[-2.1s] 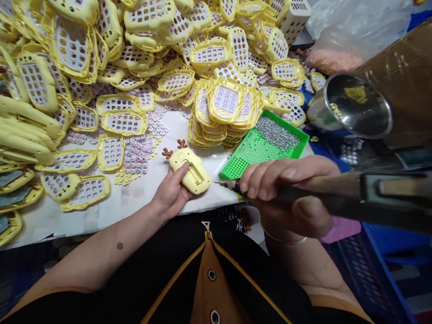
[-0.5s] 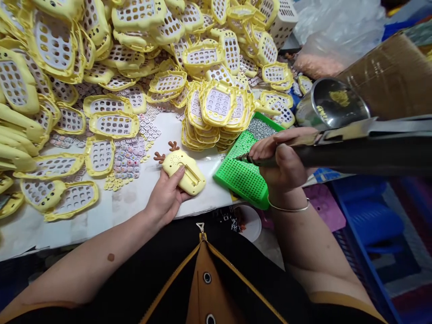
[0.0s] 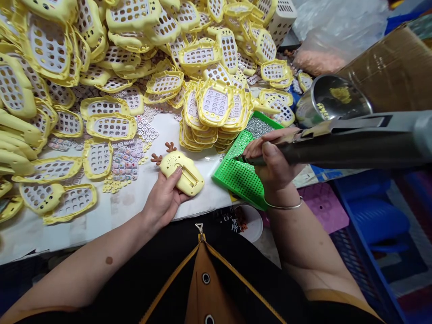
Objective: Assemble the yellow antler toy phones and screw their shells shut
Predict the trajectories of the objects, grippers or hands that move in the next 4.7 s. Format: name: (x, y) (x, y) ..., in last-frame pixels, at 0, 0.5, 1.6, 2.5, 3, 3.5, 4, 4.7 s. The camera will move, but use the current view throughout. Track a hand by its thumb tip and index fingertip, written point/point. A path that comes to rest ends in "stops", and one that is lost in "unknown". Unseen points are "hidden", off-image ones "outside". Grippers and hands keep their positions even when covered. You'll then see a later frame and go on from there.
assembled yellow antler toy phone: (182, 173) (181, 175) (182, 176) (143, 245) (144, 246) (117, 269) hidden hidden
grey electric screwdriver: (344, 144) (328, 217) hidden (369, 245) stops
left hand: (183, 168)/(179, 159) (183, 168)/(177, 161) (184, 172)/(178, 166) (114, 259)/(133, 220) (145, 254)/(139, 250) (110, 274)/(109, 273) outside (29, 220)/(4, 229)
right hand: (260, 146)/(264, 139) (266, 239)/(258, 215) unknown

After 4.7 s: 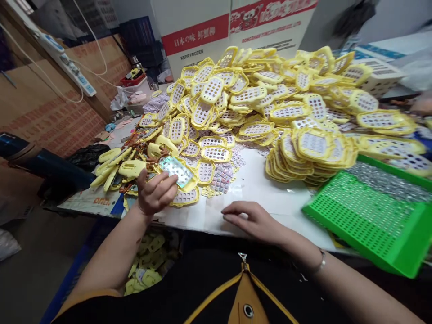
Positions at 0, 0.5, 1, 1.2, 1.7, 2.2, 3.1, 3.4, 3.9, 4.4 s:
yellow antler back shell with circuit board: (176, 173) (238, 192) (234, 191) (234, 193) (228, 208) (238, 219) (245, 199) (245, 198) (249, 199) (248, 216)
yellow front shell with keypad: (313, 144) (313, 144) (313, 139) (310, 144) (256, 203) (262, 213) (251, 203) (249, 202) (252, 204) (246, 220)
left hand: (176, 189)/(170, 189) (237, 196)/(232, 180) (231, 187)/(238, 176) (231, 183)/(245, 177) (228, 197)/(248, 196) (236, 209)/(252, 213) (261, 212)/(244, 178) (253, 193)/(246, 180) (257, 194)/(251, 178) (260, 203)/(251, 194)
right hand: (225, 216)/(221, 216) (245, 207)/(238, 203) (323, 156)/(314, 154) (318, 170)/(307, 167) (286, 226)/(268, 190) (283, 226)/(248, 197) (248, 221)/(238, 187) (245, 220)/(239, 187) (247, 224)/(238, 190) (245, 215)/(243, 209)

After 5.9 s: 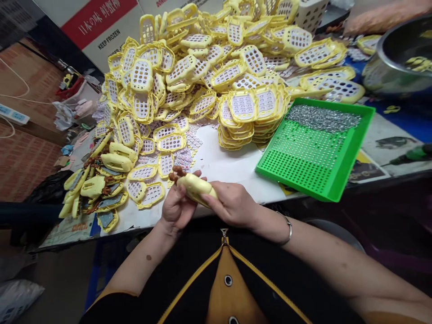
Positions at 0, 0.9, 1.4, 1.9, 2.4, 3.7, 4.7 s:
grey electric screwdriver: (415, 154) (415, 154) (415, 154) (415, 154) (415, 154) hidden outside
yellow antler back shell with circuit board: (197, 188) (214, 187) (219, 187) (215, 185) (216, 187) (228, 180) (242, 174)
yellow front shell with keypad: (197, 193) (214, 184) (218, 183) (214, 182) (215, 183) (229, 182) (242, 175)
left hand: (186, 183)/(190, 177) (214, 196)/(222, 180) (214, 191)/(218, 180) (209, 193)/(216, 180) (212, 193)/(214, 181) (231, 174)/(235, 168) (245, 168)/(246, 165)
right hand: (205, 198)/(208, 197) (217, 190)/(221, 168) (227, 187)/(232, 183) (216, 188)/(216, 180) (220, 187)/(225, 183) unknown

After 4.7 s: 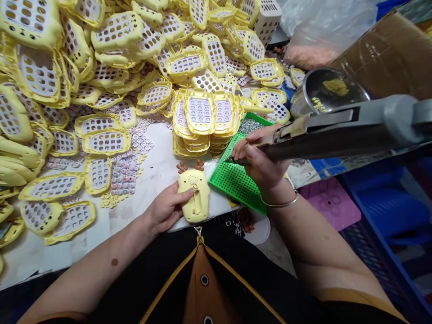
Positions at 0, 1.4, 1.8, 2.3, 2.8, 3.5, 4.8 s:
grey electric screwdriver: (337, 132) (322, 200) (339, 197) (335, 131) (331, 127) (304, 199) (309, 198)
yellow antler back shell with circuit board: (194, 194) (193, 204) (192, 200) (194, 200) (194, 201) (193, 208) (191, 209)
yellow front shell with keypad: (194, 196) (193, 206) (192, 202) (194, 202) (194, 203) (193, 210) (191, 210)
left hand: (197, 190)/(199, 182) (200, 204)/(201, 187) (200, 197)/(201, 185) (200, 196)/(203, 184) (200, 198)/(202, 186) (203, 206)/(203, 193) (201, 205)/(201, 193)
right hand: (245, 148)/(247, 141) (209, 216)/(223, 209) (255, 224)/(254, 212) (246, 149)/(249, 142) (248, 145)/(252, 140) (214, 224)/(212, 210) (198, 228)/(206, 218)

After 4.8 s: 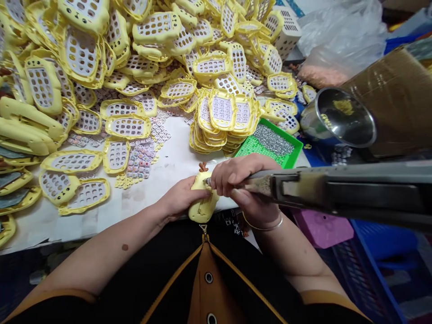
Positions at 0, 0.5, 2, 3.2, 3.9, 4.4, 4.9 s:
grey electric screwdriver: (324, 189) (356, 139) (326, 217) (347, 193) (307, 242) (303, 211) hidden
yellow antler back shell with circuit board: (203, 196) (201, 184) (196, 182) (194, 178) (193, 180) (194, 182) (191, 254)
yellow front shell with keypad: (203, 198) (201, 186) (196, 184) (194, 180) (194, 181) (194, 184) (190, 250)
left hand: (214, 193)/(214, 184) (207, 177)/(205, 166) (200, 176)/(195, 168) (197, 172)/(191, 164) (196, 173)/(190, 165) (197, 174)/(192, 168) (188, 292)/(195, 233)
right hand: (231, 197)/(239, 190) (281, 142)/(281, 140) (235, 223)/(247, 216) (315, 200)/(304, 194) (210, 238)/(225, 236) (233, 230)/(234, 221) (241, 302)/(241, 243)

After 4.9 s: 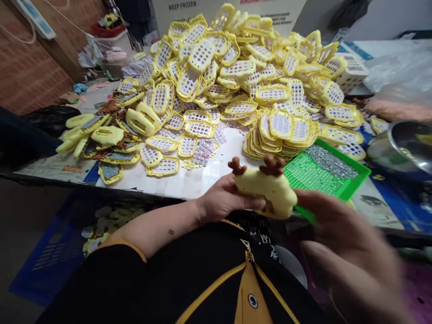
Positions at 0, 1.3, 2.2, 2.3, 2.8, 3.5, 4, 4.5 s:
yellow antler back shell with circuit board: (92, 123) (89, 121) (228, 181) (224, 175) (226, 154) (239, 179) (208, 155) (208, 162)
yellow front shell with keypad: (281, 124) (281, 124) (281, 124) (281, 124) (266, 133) (241, 191) (243, 169) (236, 170)
left hand: (267, 207)/(269, 182) (106, 123)/(83, 111) (227, 183)/(230, 178) (227, 176)/(229, 173) (226, 145)/(230, 146) (245, 171)/(244, 174) (194, 139)/(215, 141) (201, 143)/(216, 149)
right hand: (304, 240)/(307, 201) (201, 193)/(199, 195) (249, 163)/(241, 158) (269, 141)/(265, 135) (265, 165)/(254, 159) (258, 189)/(225, 177) (250, 179)/(241, 164) (234, 180)/(235, 164)

